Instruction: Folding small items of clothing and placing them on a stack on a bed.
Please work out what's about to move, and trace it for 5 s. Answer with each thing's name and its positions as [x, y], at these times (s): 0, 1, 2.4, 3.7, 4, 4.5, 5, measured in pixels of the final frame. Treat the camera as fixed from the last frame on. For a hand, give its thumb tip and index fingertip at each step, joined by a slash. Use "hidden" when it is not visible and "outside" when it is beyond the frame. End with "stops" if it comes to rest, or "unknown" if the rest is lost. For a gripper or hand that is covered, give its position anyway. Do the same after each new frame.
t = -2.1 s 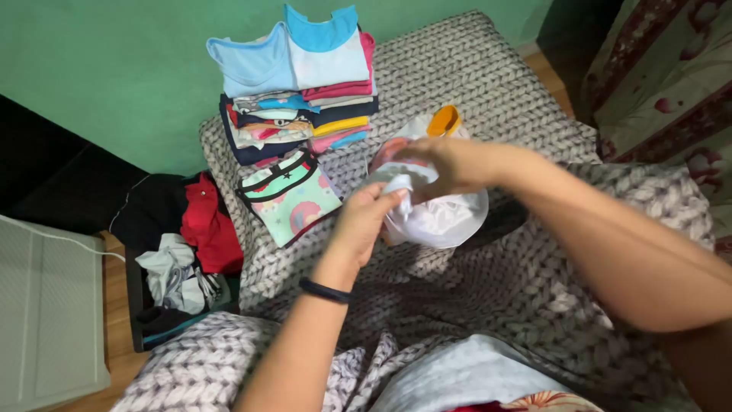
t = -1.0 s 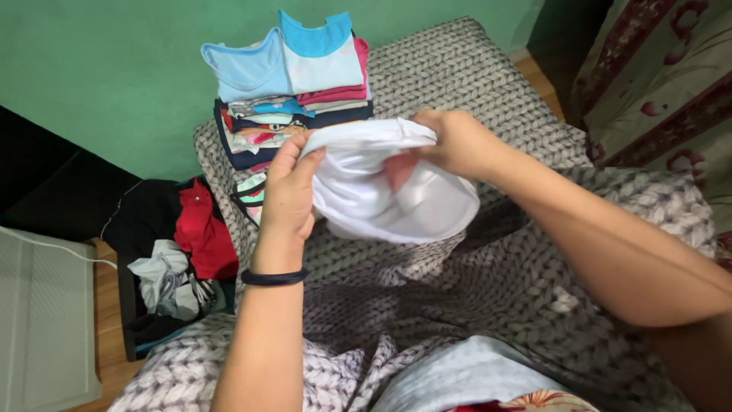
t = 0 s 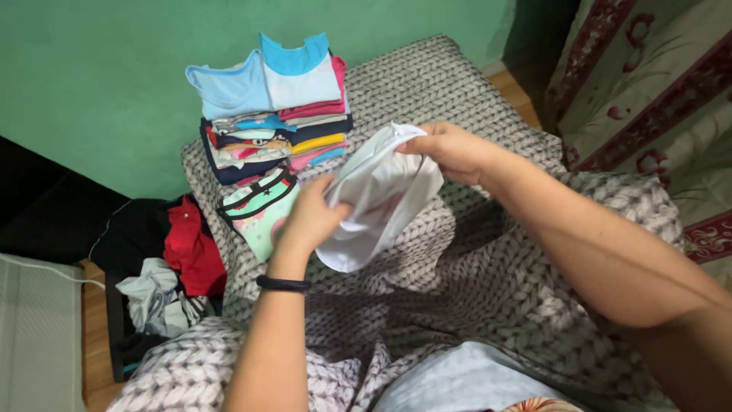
white tank top with orange trim: [380, 195] [399, 197] [408, 218] [387, 198] [397, 197] [397, 200] [404, 192]
left hand: [348, 206]/[336, 175] [378, 187]/[374, 170] [380, 187]/[381, 178] [376, 163]/[380, 156] [381, 182]/[373, 168] [373, 171]/[379, 162] [376, 188]/[367, 172]
right hand: [403, 148]/[392, 151] [417, 152]/[408, 154] [403, 178]/[395, 176] [393, 163]/[393, 176] [417, 119]/[410, 133] [400, 162]/[393, 118] [415, 152]/[402, 153]

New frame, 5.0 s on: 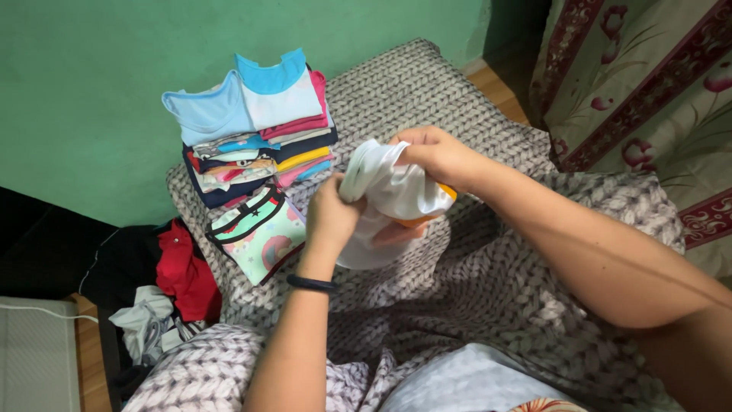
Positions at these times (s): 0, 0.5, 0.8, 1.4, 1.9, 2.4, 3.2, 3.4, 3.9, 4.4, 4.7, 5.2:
white tank top with orange trim: [391, 200] [379, 210] [400, 209] [399, 208] [366, 209] [380, 194] [378, 197] [378, 193] [364, 198] [367, 203] [371, 202] [367, 184]
left hand: [363, 197]/[352, 182] [366, 187]/[362, 170] [361, 198]/[355, 176] [374, 190]/[386, 195] [339, 167]/[366, 179] [346, 175]/[350, 169] [343, 178]/[349, 169] [335, 174]/[348, 168] [346, 177]/[361, 166] [367, 189]/[376, 175] [357, 185]/[362, 167] [333, 176]/[333, 165]
right hand: [397, 160]/[385, 161] [386, 181]/[375, 118] [388, 194]/[382, 182] [393, 161]/[385, 151] [380, 197]/[372, 186] [417, 123]/[403, 127] [400, 145]/[390, 145] [413, 125]/[401, 111] [391, 182]/[389, 167] [392, 208]/[396, 205] [402, 197]/[401, 189] [424, 158]/[415, 144]

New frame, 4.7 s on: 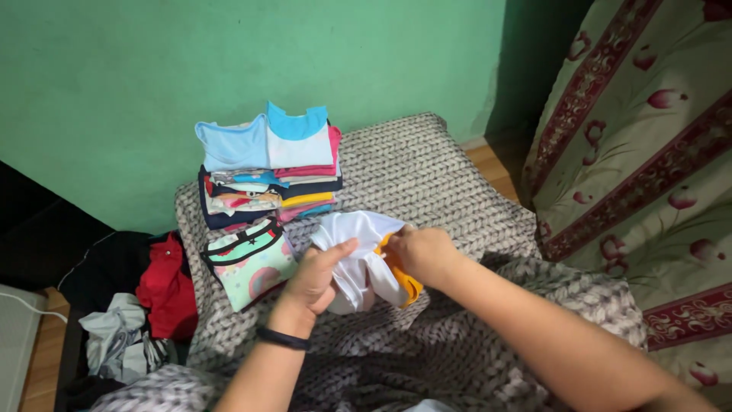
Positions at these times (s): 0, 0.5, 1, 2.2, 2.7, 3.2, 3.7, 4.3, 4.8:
white tank top with orange trim: [364, 259] [362, 242] [368, 264] [408, 236] [412, 236] [448, 222] [453, 241] [428, 223] [442, 222]
left hand: [354, 242]/[361, 226] [333, 229]/[335, 218] [309, 241]/[327, 231] [370, 246]/[367, 227] [325, 248]/[341, 246] [409, 252]/[413, 237] [404, 241]/[398, 224] [325, 233]/[324, 230] [380, 245]/[376, 241]
right hand: [393, 258]/[394, 250] [419, 228]/[412, 214] [415, 260]/[411, 253] [450, 198]/[443, 188] [468, 185]/[462, 172] [409, 256]/[399, 241] [416, 233]/[412, 223] [476, 136]/[463, 140] [496, 116]/[483, 123]

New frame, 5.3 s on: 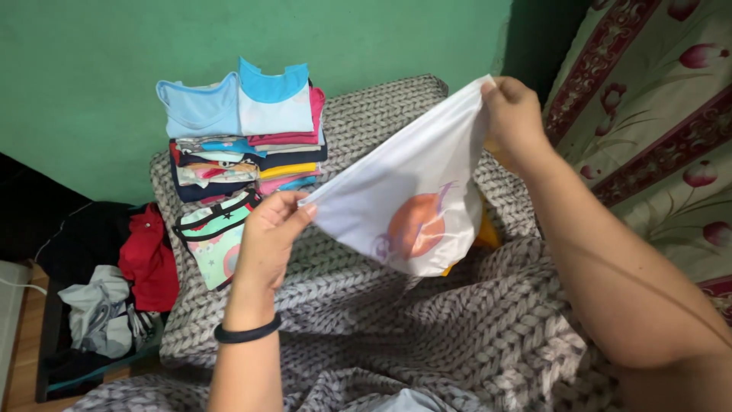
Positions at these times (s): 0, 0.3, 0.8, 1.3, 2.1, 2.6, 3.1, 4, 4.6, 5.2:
white tank top with orange trim: [412, 195] [413, 227] [439, 205] [398, 167] [396, 209] [371, 197] [370, 194] [380, 206] [383, 208] [391, 203]
left hand: [311, 208]/[309, 198] [366, 186]/[362, 180] [415, 223]/[405, 222] [316, 182]/[312, 176] [372, 243]/[354, 220] [266, 213]/[266, 205] [219, 207]/[215, 199] [287, 279]/[289, 273] [363, 239]/[355, 233] [381, 238]/[365, 212]
right hand: [485, 84]/[477, 86] [385, 192]/[367, 144] [415, 136]/[411, 130] [491, 68]/[488, 60] [470, 134]/[465, 127] [496, 121]/[503, 115] [517, 93]/[513, 97] [476, 209]/[475, 203] [401, 222]/[403, 198] [387, 237]/[389, 212]

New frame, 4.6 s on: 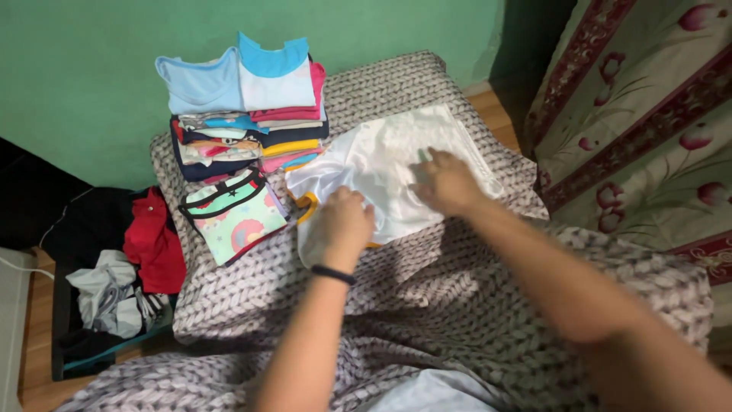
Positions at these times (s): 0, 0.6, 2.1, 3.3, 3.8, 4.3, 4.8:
white tank top with orange trim: [391, 177] [399, 173] [399, 173] [399, 173] [386, 181] [387, 184] [397, 194]
left hand: [372, 208]/[363, 203] [390, 208]/[373, 182] [390, 207]/[372, 182] [393, 209]/[373, 181] [332, 230]/[307, 204] [368, 245]/[350, 212] [341, 214]/[333, 202]
right hand: [410, 190]/[411, 167] [396, 207]/[396, 182] [395, 207]/[397, 181] [458, 173]/[468, 149] [455, 174]/[464, 149] [457, 178]/[469, 154] [450, 172]/[455, 156]

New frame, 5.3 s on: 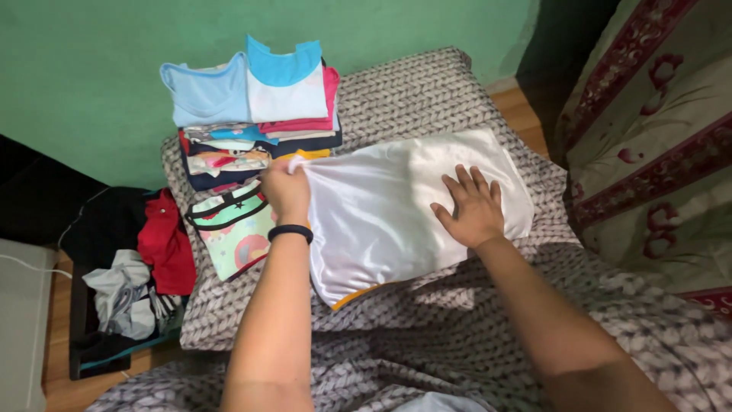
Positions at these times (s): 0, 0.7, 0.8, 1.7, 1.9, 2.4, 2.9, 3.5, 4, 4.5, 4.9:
white tank top with orange trim: [406, 212] [409, 216] [409, 215] [409, 219] [413, 213] [413, 200] [412, 201] [419, 203] [421, 202] [422, 204] [418, 208]
left hand: [299, 168]/[294, 166] [400, 231]/[380, 202] [397, 226]/[382, 204] [367, 177]/[357, 158] [370, 166]/[338, 137] [362, 154]/[352, 131] [409, 193]/[400, 157] [431, 179]/[413, 150] [349, 175]/[334, 163] [370, 177]/[350, 158] [368, 184]/[340, 164]
right hand: [433, 207]/[445, 177] [435, 206]/[451, 184] [453, 185]/[461, 181] [487, 147]/[508, 162] [491, 147]/[498, 147] [502, 121]/[500, 110] [396, 183]/[395, 162] [447, 154]/[463, 128] stops

